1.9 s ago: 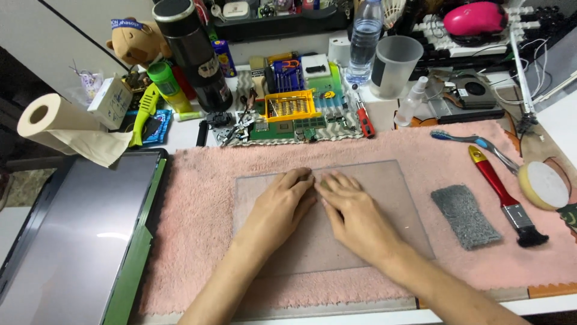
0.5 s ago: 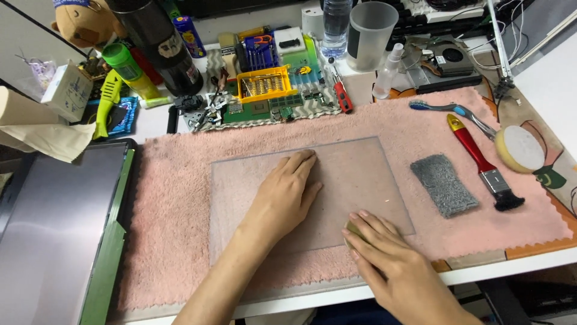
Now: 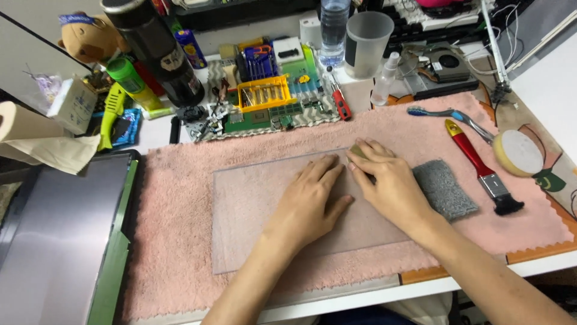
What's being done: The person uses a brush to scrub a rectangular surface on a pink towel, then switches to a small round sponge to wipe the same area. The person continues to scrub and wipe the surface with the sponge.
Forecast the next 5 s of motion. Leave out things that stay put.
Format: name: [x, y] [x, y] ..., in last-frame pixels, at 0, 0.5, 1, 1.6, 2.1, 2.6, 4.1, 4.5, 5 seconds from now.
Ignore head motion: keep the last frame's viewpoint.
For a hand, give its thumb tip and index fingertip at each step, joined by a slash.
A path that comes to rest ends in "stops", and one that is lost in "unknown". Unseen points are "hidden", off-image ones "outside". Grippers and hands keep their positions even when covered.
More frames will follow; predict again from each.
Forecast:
small round olive sponge: [359, 153] [387, 238] [359, 203] [214, 257] [242, 252] [385, 224] [381, 185] [247, 200] [291, 197]
left hand: [349, 201]/[342, 166] [350, 197]/[341, 163] [305, 188]/[307, 179] [207, 217]/[206, 190] [227, 219]/[225, 194] [225, 224]/[224, 198] [233, 275]/[212, 193] [234, 254]/[207, 175] [238, 253]/[198, 168]
right hand: [350, 166]/[343, 153] [380, 264]/[369, 235] [358, 216]/[354, 189] [213, 282]/[194, 272] [248, 278]/[247, 269] [385, 248]/[368, 234] [384, 202]/[364, 200] [247, 220]/[229, 215] [289, 213]/[273, 208]

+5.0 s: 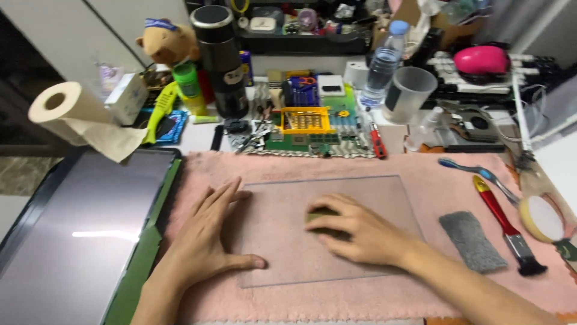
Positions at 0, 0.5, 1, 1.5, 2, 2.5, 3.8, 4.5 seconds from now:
translucent rectangular plastic sheet: [326, 229] [326, 229] [326, 229] [326, 229] [326, 229] [326, 229] [347, 221] [335, 236]
small round olive sponge: [325, 222] [376, 209] [265, 212] [404, 199] [253, 197] [409, 190] hidden hidden
left hand: [264, 269]/[240, 179] [259, 243]/[232, 171] [265, 255]/[236, 171] [268, 256]/[258, 226] [264, 253]/[248, 227] [260, 255]/[249, 229] [233, 218]/[241, 196] [224, 226]/[231, 200]
right hand: [321, 238]/[305, 230] [372, 223]/[356, 206] [258, 234]/[247, 223] [398, 210]/[386, 200] [247, 211]/[237, 200] [401, 200]/[393, 189] [432, 188]/[429, 161] [450, 168]/[447, 149]

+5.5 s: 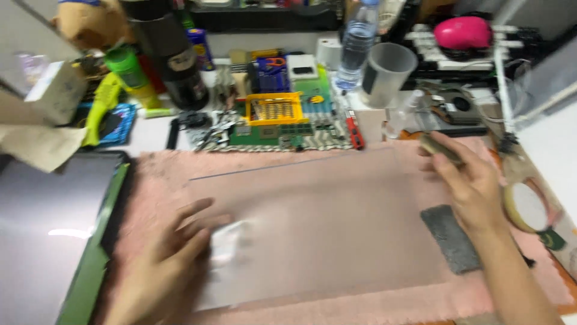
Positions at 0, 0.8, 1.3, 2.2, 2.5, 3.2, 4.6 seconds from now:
small round olive sponge: [440, 150] [210, 199] [208, 198] hidden hidden [237, 317] [287, 294]
left hand: [206, 231]/[212, 204] [225, 251]/[186, 182] [223, 257]/[194, 180] [224, 242]/[218, 194] [223, 221]/[222, 200] [218, 225]/[222, 197] [224, 237]/[230, 202]
right hand: [437, 157]/[435, 134] [214, 224]/[200, 195] [214, 225]/[202, 203] [223, 239]/[206, 219] [215, 250]/[210, 238] outside [275, 313]/[259, 287]

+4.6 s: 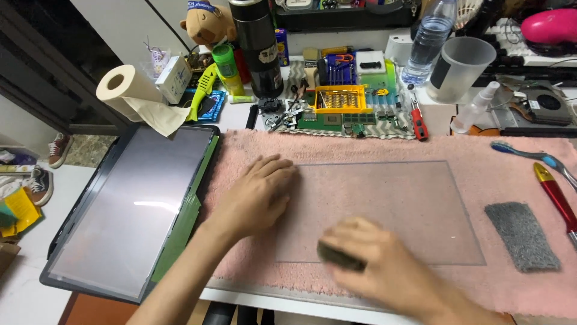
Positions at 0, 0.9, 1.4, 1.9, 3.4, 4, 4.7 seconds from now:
small round olive sponge: [341, 255] [341, 237] [364, 188] [353, 205] [396, 265] [396, 187] [425, 192]
left hand: [288, 204]/[295, 175] [307, 191]/[305, 175] [326, 186]/[332, 171] [328, 190]/[331, 173] [351, 189]/[350, 176] [372, 196]/[371, 177] [386, 196]/[386, 178]
right hand: [329, 269]/[317, 244] [325, 251]/[320, 230] [351, 200]/[344, 172] [344, 216]/[337, 200] [379, 275]/[372, 258] [381, 194]/[375, 178] [409, 200]/[405, 178]

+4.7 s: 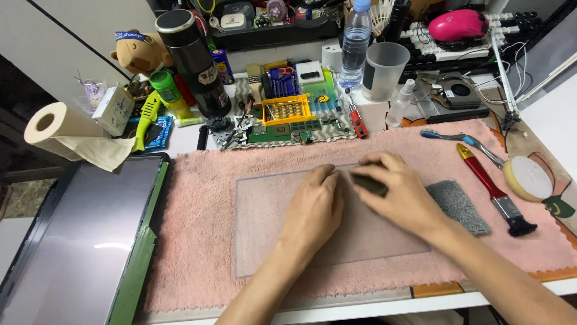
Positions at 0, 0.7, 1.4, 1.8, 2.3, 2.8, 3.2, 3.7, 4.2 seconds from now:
translucent rectangular plastic sheet: [326, 217] [326, 217] [326, 217] [326, 217] [326, 217] [319, 215] [330, 195] [334, 192] [326, 201]
small round olive sponge: [370, 183] [385, 259] [386, 196] [414, 263] [406, 144] stops
left hand: [338, 193]/[337, 176] [342, 190]/[338, 179] [359, 188]/[358, 176] [357, 190]/[357, 176] [240, 195]/[242, 194] [238, 210]/[233, 192] [229, 211]/[236, 192] [228, 211]/[235, 193] [233, 214]/[241, 195]
right hand: [358, 192]/[352, 173] [371, 273]/[364, 255] [372, 202]/[372, 180] [395, 266]/[392, 243] [394, 147]/[398, 129] [399, 171]/[396, 159] [443, 147]/[445, 181] [433, 163]/[428, 166] [448, 180]/[454, 173]

